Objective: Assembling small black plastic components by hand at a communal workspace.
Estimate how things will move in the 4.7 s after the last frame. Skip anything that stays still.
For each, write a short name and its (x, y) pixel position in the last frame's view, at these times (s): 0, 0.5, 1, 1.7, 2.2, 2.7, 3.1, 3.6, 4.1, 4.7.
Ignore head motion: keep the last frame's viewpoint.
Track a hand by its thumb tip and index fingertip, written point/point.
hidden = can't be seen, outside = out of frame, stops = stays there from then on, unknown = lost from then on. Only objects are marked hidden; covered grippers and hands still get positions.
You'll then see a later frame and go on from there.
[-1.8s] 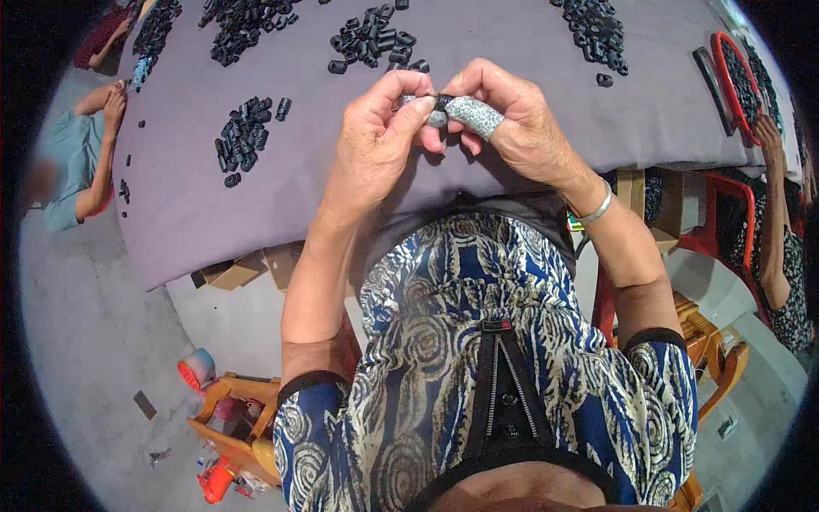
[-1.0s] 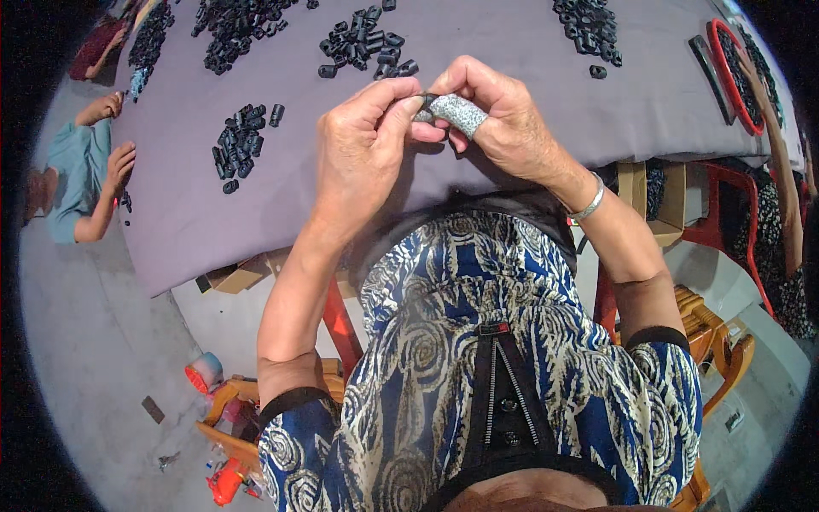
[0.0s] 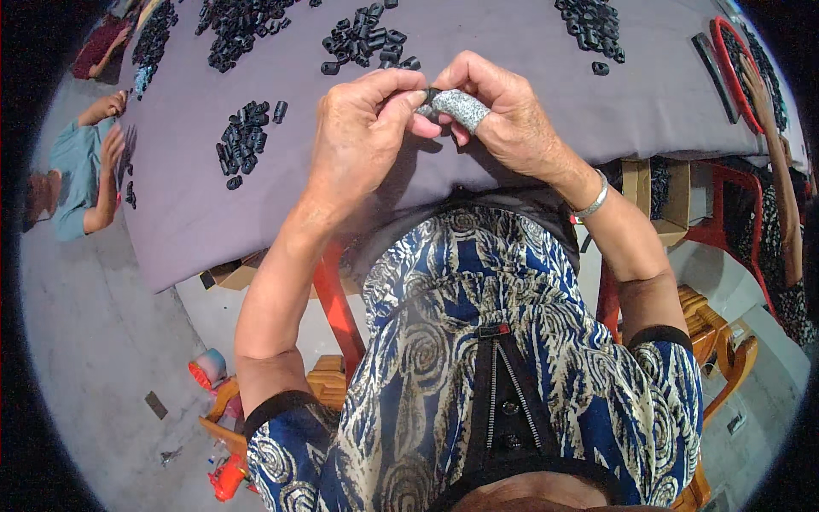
black plastic link assembly: (431, 93) (439, 79) (439, 82) (444, 88) (445, 81) (438, 90) stops
left hand: (414, 93)/(426, 88) (425, 78)/(436, 80) (424, 79)/(431, 79) (429, 85)/(430, 84) (435, 79)/(439, 78) (437, 76)/(434, 69) (423, 79)/(429, 77) (421, 81)/(422, 80) (424, 74)/(454, 88) (422, 74)/(450, 77)
right hand: (439, 102)/(436, 99) (446, 91)/(442, 83) (448, 89)/(447, 82) (453, 90)/(453, 87) (451, 89)/(452, 85) (440, 99)/(438, 80) (439, 101)/(435, 86) (438, 107)/(438, 83) (441, 101)/(444, 81) (443, 96)/(443, 73)

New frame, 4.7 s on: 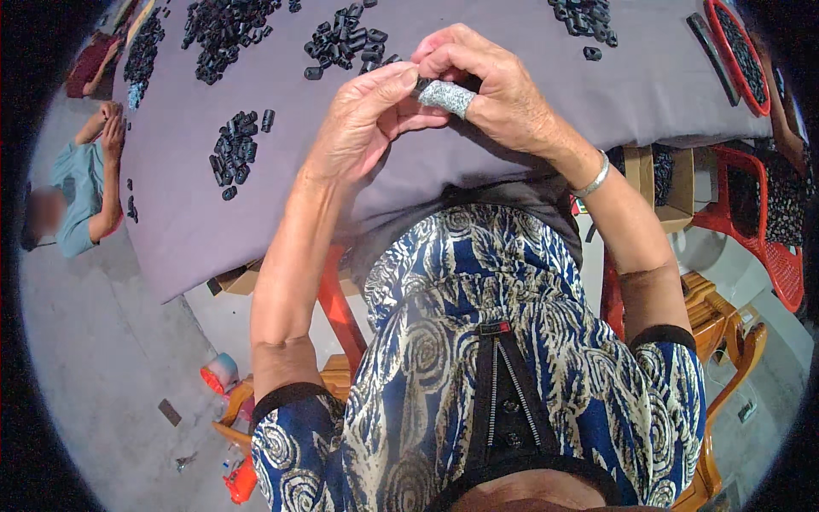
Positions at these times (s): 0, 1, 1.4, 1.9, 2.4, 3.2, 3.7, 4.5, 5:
left hand: (404, 72)/(435, 73) (408, 71)/(436, 63) (410, 65)/(439, 61) (414, 70)/(433, 72) (410, 66)/(432, 66) (408, 62)/(439, 65) (384, 66)/(416, 56) (407, 89)/(415, 80) (402, 97)/(410, 83)
right hand: (428, 93)/(426, 70) (433, 93)/(423, 65) (431, 92)/(425, 70) (413, 102)/(409, 68) (420, 87)/(411, 63) (431, 80)/(429, 54) (435, 88)/(426, 71) (438, 91)/(427, 72) (431, 96)/(420, 79)

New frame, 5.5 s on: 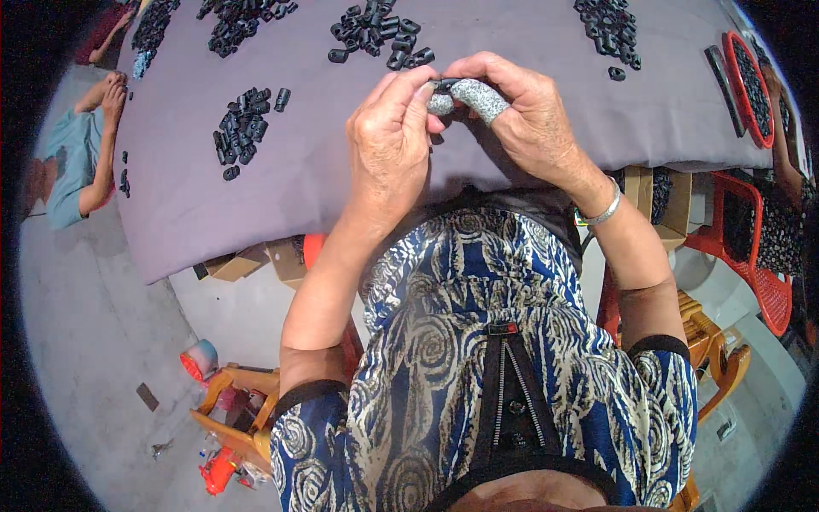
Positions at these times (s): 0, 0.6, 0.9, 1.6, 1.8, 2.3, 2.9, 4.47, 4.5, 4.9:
black plastic link assembly: (444, 84) (444, 86) (446, 86) (445, 89) (448, 86) (452, 81) (449, 73) (452, 69) stops
left hand: (428, 90)/(436, 77) (426, 90)/(442, 83) (425, 88)/(438, 87) (431, 90)/(437, 92) (434, 89)/(433, 93) (439, 87)/(440, 91) (445, 79)/(447, 79) (447, 83)/(452, 63) stops
right hand: (462, 92)/(450, 77) (459, 89)/(448, 80) (462, 88)/(451, 82) (459, 93)/(452, 86) (463, 88)/(453, 86) (470, 79)/(453, 80) (462, 79)/(454, 79) (468, 84)/(467, 67) (469, 84)/(468, 67) (477, 79)/(471, 63)

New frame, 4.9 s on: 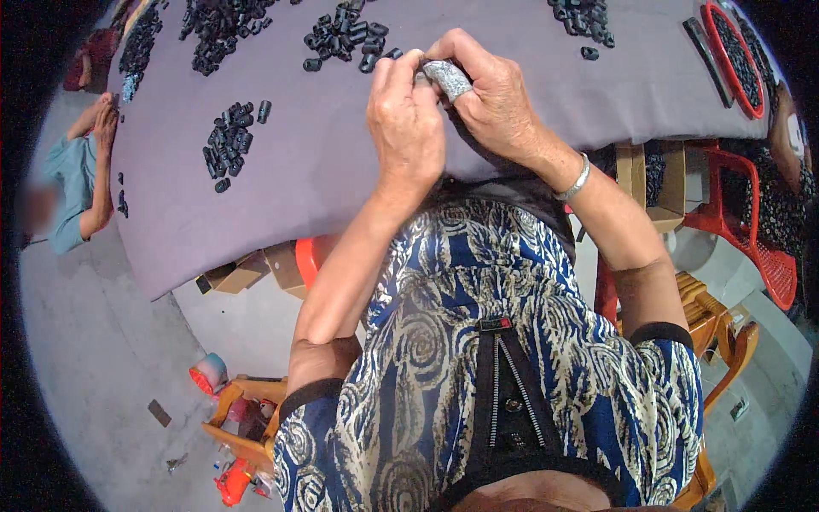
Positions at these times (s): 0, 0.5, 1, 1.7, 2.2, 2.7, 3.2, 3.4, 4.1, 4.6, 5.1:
black plastic link assembly: (421, 64) (427, 57) (435, 73) (438, 81) (445, 86) (451, 90) hidden hidden hidden hidden hidden
left hand: (417, 80)/(417, 58) (381, 64)/(402, 62) (409, 70)/(455, 73) (404, 78)/(449, 78) (430, 87)/(465, 93) (437, 90)/(465, 95) (286, 109)/(263, 99) (281, 110)/(262, 96) (279, 88)/(265, 72) (324, 69)/(310, 56) (350, 81)/(334, 80)
right hand: (447, 73)/(438, 58) (440, 62)/(432, 59) (444, 83)/(435, 68) (443, 85)/(433, 72) (444, 112)/(437, 86) (440, 116)/(430, 82) (449, 70)/(449, 68) (452, 67)/(451, 64) (450, 66)/(452, 62) (445, 68)/(448, 63) (443, 76)/(441, 62)

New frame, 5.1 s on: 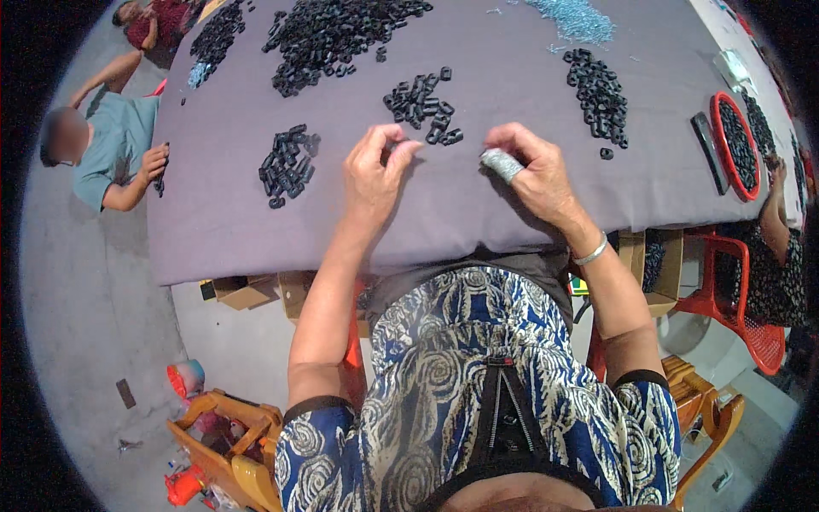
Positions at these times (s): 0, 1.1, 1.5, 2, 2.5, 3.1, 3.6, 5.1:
left hand: (414, 144)/(401, 140) (420, 158)/(413, 144) (391, 134)/(377, 109) (502, 94)/(493, 90) (501, 78)/(506, 84) (499, 81)/(502, 83) (502, 83)/(500, 91) (511, 84)/(515, 86)
right hand: (489, 157)/(490, 146) (561, 49)/(542, 41) (524, 69)/(512, 54) (506, 105)/(505, 87) (510, 91)/(510, 78) (511, 99)/(513, 93) (522, 99)/(525, 98) (519, 85)/(526, 104)

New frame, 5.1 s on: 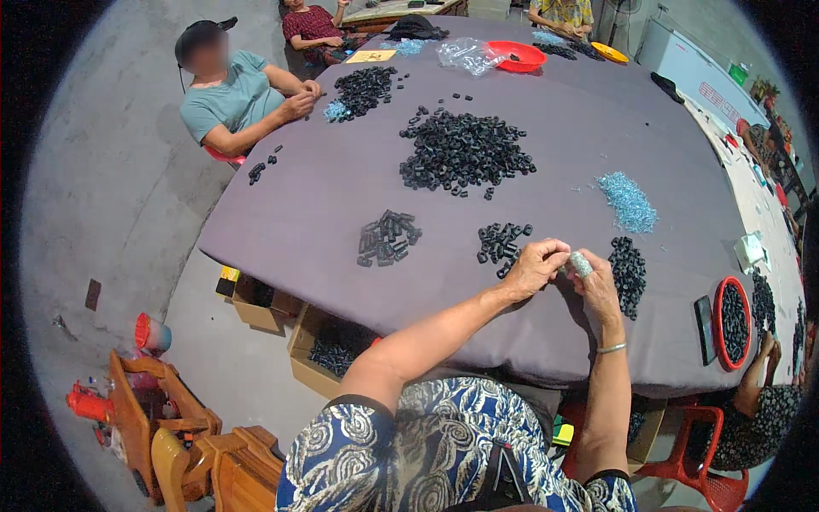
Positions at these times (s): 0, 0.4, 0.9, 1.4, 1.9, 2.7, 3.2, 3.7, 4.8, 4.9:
right hand: (573, 257)/(572, 272) (572, 252)/(564, 261) (574, 253)/(565, 254) (574, 253)/(569, 266) stops

